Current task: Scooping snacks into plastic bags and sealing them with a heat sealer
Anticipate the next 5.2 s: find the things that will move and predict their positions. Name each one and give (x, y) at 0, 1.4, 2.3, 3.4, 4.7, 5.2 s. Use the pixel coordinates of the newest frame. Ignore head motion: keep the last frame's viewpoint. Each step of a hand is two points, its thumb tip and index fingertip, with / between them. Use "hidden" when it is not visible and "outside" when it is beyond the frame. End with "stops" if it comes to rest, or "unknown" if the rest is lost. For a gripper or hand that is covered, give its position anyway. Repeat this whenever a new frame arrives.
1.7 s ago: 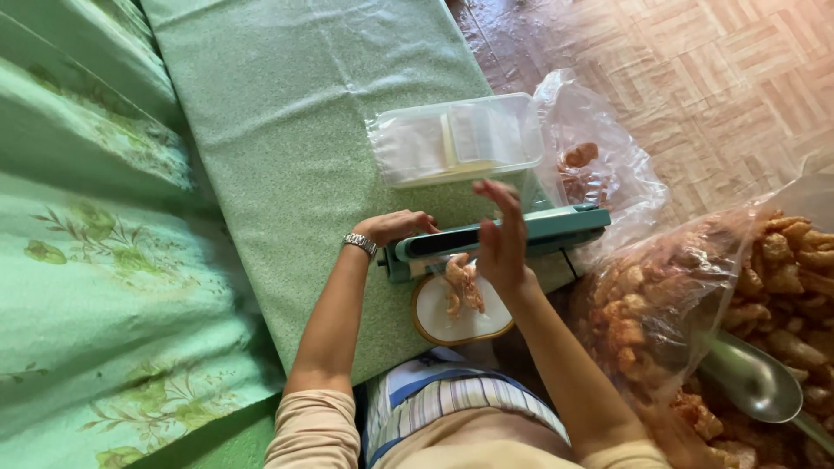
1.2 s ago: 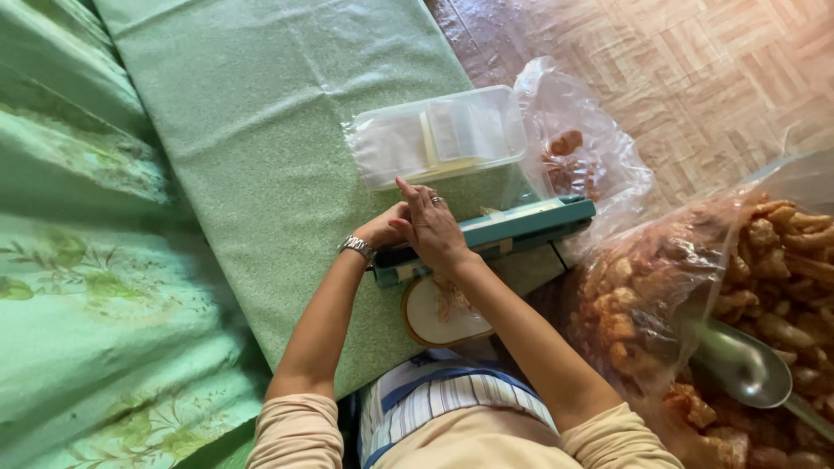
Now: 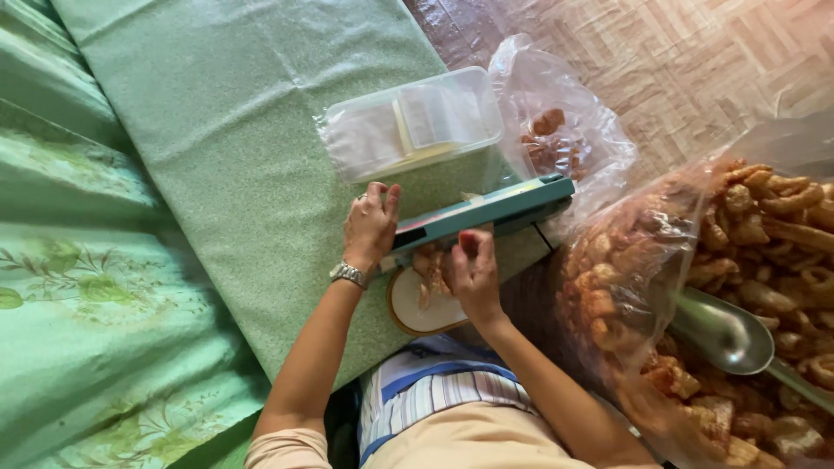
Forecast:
metal scoop: (739, 341) (739, 341) (739, 341) (739, 341) (739, 341) (715, 339)
small clear plastic snack bag: (431, 271) (431, 278) (427, 267) (520, 290) hidden hidden
left hand: (396, 187)/(386, 194) (397, 183)/(392, 213) (358, 182)/(355, 179) (518, 312)/(508, 283) (407, 116)/(415, 124) (615, 193)/(615, 163)
right hand: (458, 248)/(463, 233) (424, 270)/(437, 272) (424, 268)/(436, 261) (516, 318)/(523, 287) (598, 463)/(582, 411) (757, 400)/(767, 375)

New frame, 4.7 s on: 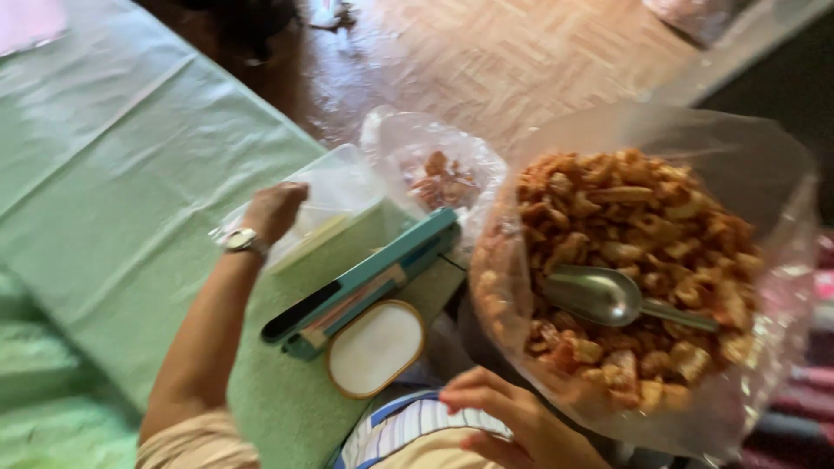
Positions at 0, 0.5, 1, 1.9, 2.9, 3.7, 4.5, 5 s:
metal scoop: (612, 300) (606, 297) (612, 298) (579, 334) (627, 301) (668, 320) (703, 325) (788, 349)
small clear plastic snack bag: hidden (439, 225) (480, 374) (542, 401) (502, 268) (613, 236) (643, 284) (638, 259)
left hand: (291, 201)/(300, 205) (435, 212)/(425, 190) (486, 381)/(489, 366) (547, 405)/(559, 382) (486, 282)/(485, 273) (618, 264)/(616, 267) (629, 292)/(665, 279) (605, 228)/(625, 202)
right hand: (461, 442)/(440, 402) (652, 337)/(651, 312) (667, 315)/(640, 298) (612, 346)/(593, 332) (662, 333)/(657, 303) (685, 368)/(690, 344) (781, 380)/(755, 365) outside

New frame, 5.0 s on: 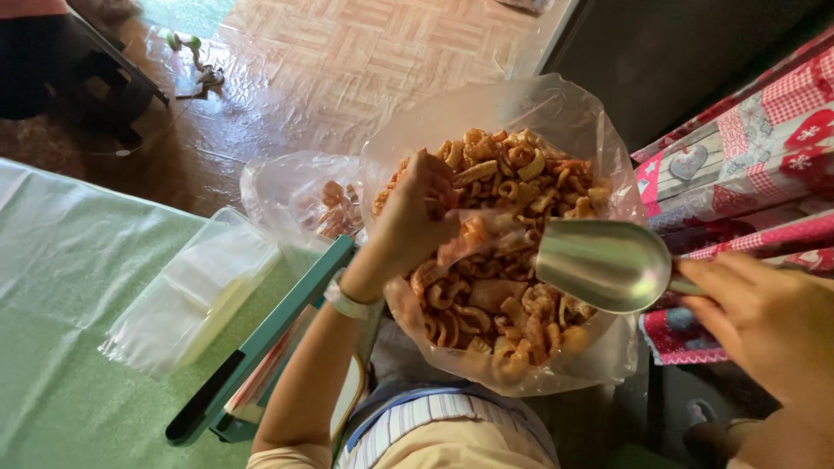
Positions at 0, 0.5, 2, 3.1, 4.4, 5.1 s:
metal scoop: (623, 267) (531, 267) (611, 256) (528, 278) stops
small clear plastic snack bag: (482, 234) (462, 223) (488, 249) (491, 246) (535, 225) (522, 225)
left hand: (448, 216)/(450, 189) (435, 203)/(428, 171) (466, 235)/(492, 229) (490, 211)/(511, 199) (533, 346)/(505, 175) (471, 262)/(478, 193)
right hand: (685, 297)/(679, 263) (560, 291)/(567, 287) (666, 288)/(664, 252) (538, 295)/(551, 230) (511, 302)/(619, 212) (495, 302)/(551, 213)

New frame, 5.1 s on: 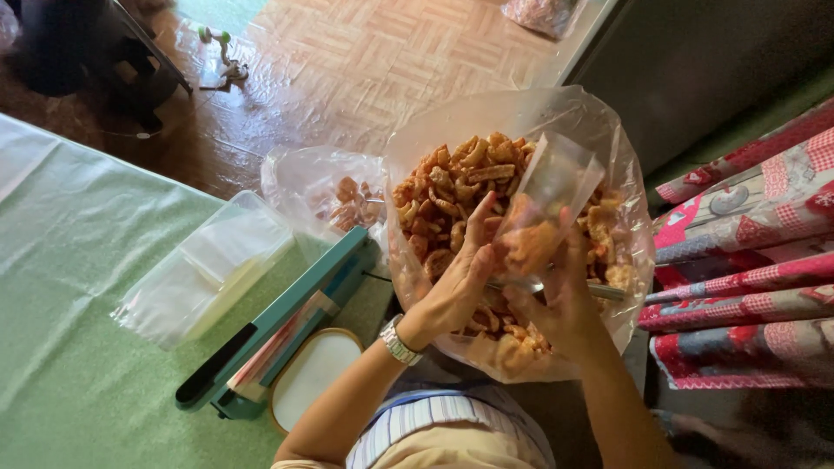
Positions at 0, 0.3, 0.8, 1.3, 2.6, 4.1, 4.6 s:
teal heat sealer: (280, 319) (280, 319) (280, 319) (280, 319) (280, 319) (304, 308) (292, 312)
small clear plastic snack bag: (540, 219) (507, 265) (313, 338) (305, 357) (307, 404) (272, 384) (272, 384)
left hand: (492, 244)/(499, 186) (488, 316)/(480, 218) (320, 382)/(274, 334) (302, 383)/(282, 351) (284, 402)/(278, 412) (253, 348)/(268, 344) (250, 347)/(256, 352)
right hand: (506, 295)/(566, 212) (530, 308)/(519, 238) (348, 364)/(314, 313) (328, 349)/(303, 341) (332, 348)/(334, 344) (273, 318)/(262, 306) (191, 352)/(182, 316)

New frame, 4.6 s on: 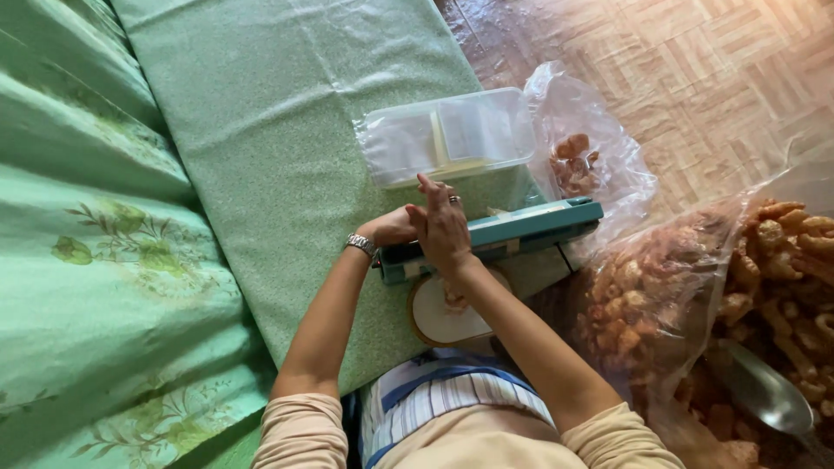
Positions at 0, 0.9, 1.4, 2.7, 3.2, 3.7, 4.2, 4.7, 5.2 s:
small clear plastic snack bag: (453, 297) (453, 297) (453, 297) (455, 281) (453, 283) (447, 270) (452, 269) (529, 295) (590, 335)
left hand: (426, 231)/(427, 239) (429, 236)/(432, 216) (431, 188)/(422, 202) (434, 184)/(432, 214) (442, 195)/(422, 219) (428, 141)/(425, 140) (442, 249)/(433, 241) (525, 314)/(525, 285) (615, 382)/(616, 322)
right hand: (407, 209)/(419, 174) (413, 212)/(418, 176) (484, 268)/(486, 257) (452, 275)/(463, 270) (454, 275)/(464, 268) (440, 285)/(462, 256) (444, 278)/(459, 253) (537, 321)/(530, 284) (569, 357)/(600, 325)

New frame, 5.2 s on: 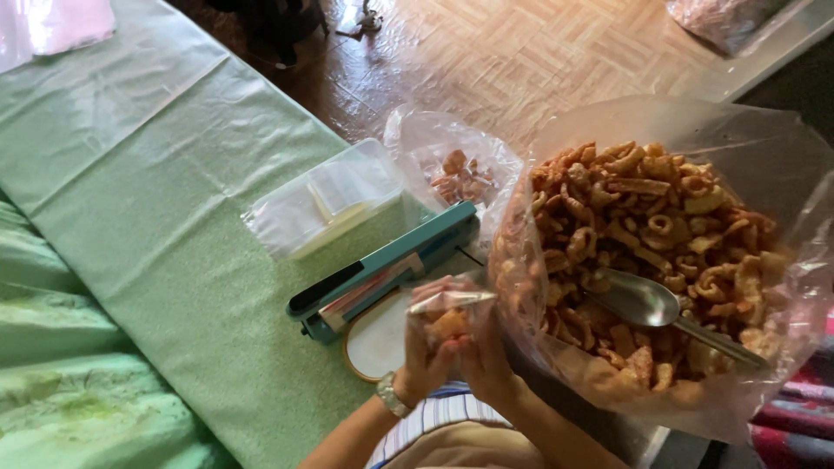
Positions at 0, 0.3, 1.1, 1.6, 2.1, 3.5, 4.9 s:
metal scoop: (649, 304) (649, 304) (649, 304) (640, 303) (633, 278) (600, 309) (689, 322)
small clear plastic snack bag: (450, 315) (440, 162) (453, 176) hidden hidden hidden hidden
small clear plastic snack bag: hidden hidden hidden (497, 184) (493, 313) (497, 325) (622, 232)
left hand: (451, 345)/(444, 296) (466, 180)/(419, 128) (324, 201)/(323, 204) (490, 186)/(483, 173) (503, 277)/(491, 266) (507, 322)/(497, 295) (628, 236)/(627, 230)
right hand: (462, 343)/(475, 304) (510, 362)/(510, 295) (640, 350)/(630, 327) (676, 345)/(684, 320) (678, 296)/(668, 281) (637, 320)/(625, 304) (726, 363)/(736, 331)

